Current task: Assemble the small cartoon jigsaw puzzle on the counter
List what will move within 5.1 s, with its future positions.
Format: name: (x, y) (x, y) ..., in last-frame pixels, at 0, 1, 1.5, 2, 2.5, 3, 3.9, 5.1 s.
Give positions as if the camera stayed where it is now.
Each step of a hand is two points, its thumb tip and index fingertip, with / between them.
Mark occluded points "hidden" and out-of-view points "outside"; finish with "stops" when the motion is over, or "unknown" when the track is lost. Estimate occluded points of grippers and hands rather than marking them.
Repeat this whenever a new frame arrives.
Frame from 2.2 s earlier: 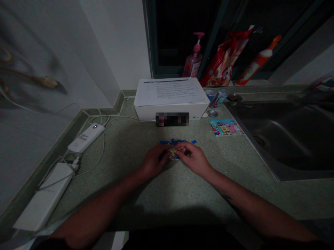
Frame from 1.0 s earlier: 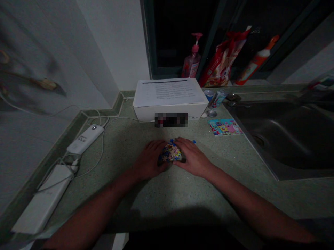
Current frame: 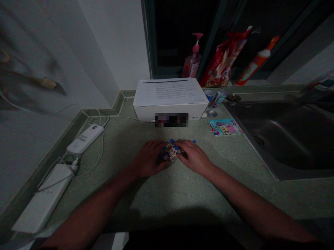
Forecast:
left hand: (169, 163)/(169, 145) (169, 158)/(171, 149) (166, 150)/(167, 150) (167, 152)/(169, 152) (167, 153)/(169, 151) (167, 152)/(167, 149) (167, 151)/(169, 150) (166, 153)/(170, 151)

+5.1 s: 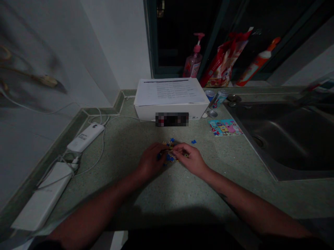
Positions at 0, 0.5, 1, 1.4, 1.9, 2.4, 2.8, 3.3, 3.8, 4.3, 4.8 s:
left hand: (166, 153)/(170, 150) (165, 150)/(167, 148) (166, 152)/(168, 151) (163, 152)/(167, 148) (159, 161)/(164, 150) (159, 160)/(164, 150) (159, 158)/(165, 154) (168, 158)/(168, 157) (169, 159)/(171, 160) (167, 157)/(169, 154) (166, 156)/(169, 154)
right hand: (173, 152)/(173, 151) (174, 154)/(171, 154) (172, 154)/(171, 153) (174, 153)/(171, 147) (173, 159)/(171, 146) (174, 158)/(171, 147) (174, 156)/(171, 148) (172, 158)/(172, 158) (174, 157)/(174, 159) (174, 156)/(172, 156) (193, 147)/(189, 146)

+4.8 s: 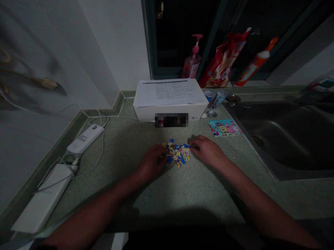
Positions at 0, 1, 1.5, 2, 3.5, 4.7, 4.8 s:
pile of small jigsaw pieces: (176, 153) (177, 153) (177, 153) (177, 153) (174, 153) (169, 152) (169, 152)
right hand: (192, 147)/(188, 146) (190, 150)/(189, 149) (190, 151)/(187, 149) (190, 151)/(188, 149) (179, 154)/(178, 156) (172, 161)/(169, 158) (172, 159)/(169, 157)

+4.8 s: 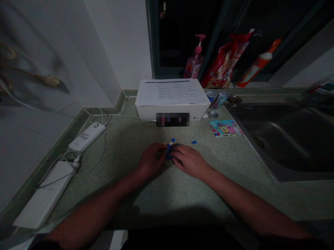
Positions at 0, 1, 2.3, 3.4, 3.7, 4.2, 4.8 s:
pile of small jigsaw pieces: (170, 151) (175, 153) (180, 154) (175, 153) (176, 153) (174, 153) (171, 153)
left hand: (164, 153)/(167, 149) (168, 156)/(171, 148) (166, 154)/(172, 153) (167, 155)/(175, 153) (168, 158)/(173, 150) (169, 158)/(174, 153) (164, 153)/(168, 146)
right hand: (173, 158)/(170, 156) (179, 151)/(172, 149) (188, 164)/(182, 143) (180, 156)/(175, 152) (185, 154)/(180, 145) (177, 155)/(173, 153) (171, 164)/(168, 147)

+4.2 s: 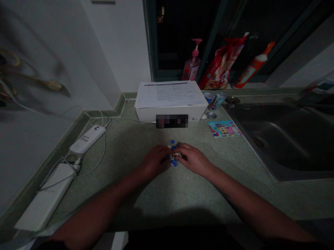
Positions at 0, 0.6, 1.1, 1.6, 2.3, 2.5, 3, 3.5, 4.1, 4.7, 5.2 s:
pile of small jigsaw pieces: (174, 154) (171, 154) (170, 154) (177, 154) (171, 150) (173, 149) (175, 147) (172, 145) stops
left hand: (169, 159)/(174, 154) (164, 154)/(168, 148) (159, 158)/(166, 154) (163, 164)/(170, 155) (165, 151)/(168, 147) (161, 157)/(164, 156) (163, 160)/(168, 162) (163, 156)/(163, 156) (163, 156)/(167, 153) (165, 155)/(169, 150) (165, 156)/(169, 155)
right hand: (176, 156)/(173, 154) (171, 165)/(168, 148) (176, 151)/(170, 149) (188, 162)/(182, 148) (175, 150)/(171, 141) (184, 155)/(178, 148) (180, 173)/(175, 160) (177, 171)/(173, 167) (177, 166)/(173, 156) (177, 159)/(172, 152) (176, 157)/(171, 153)

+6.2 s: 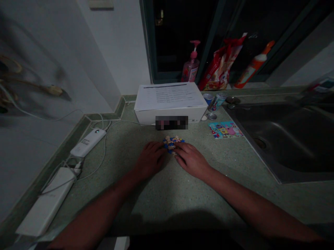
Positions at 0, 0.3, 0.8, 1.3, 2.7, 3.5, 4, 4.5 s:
left hand: (163, 155)/(168, 150) (163, 155)/(169, 150) (164, 155)/(170, 150) (163, 156)/(170, 151) (167, 159)/(169, 158) stops
right hand: (176, 156)/(171, 151) (176, 156)/(171, 152) (176, 157)/(171, 152) (176, 157)/(171, 152) (174, 161)/(169, 158) (173, 164)/(169, 159) (173, 162)/(170, 157) (174, 161)/(171, 156)

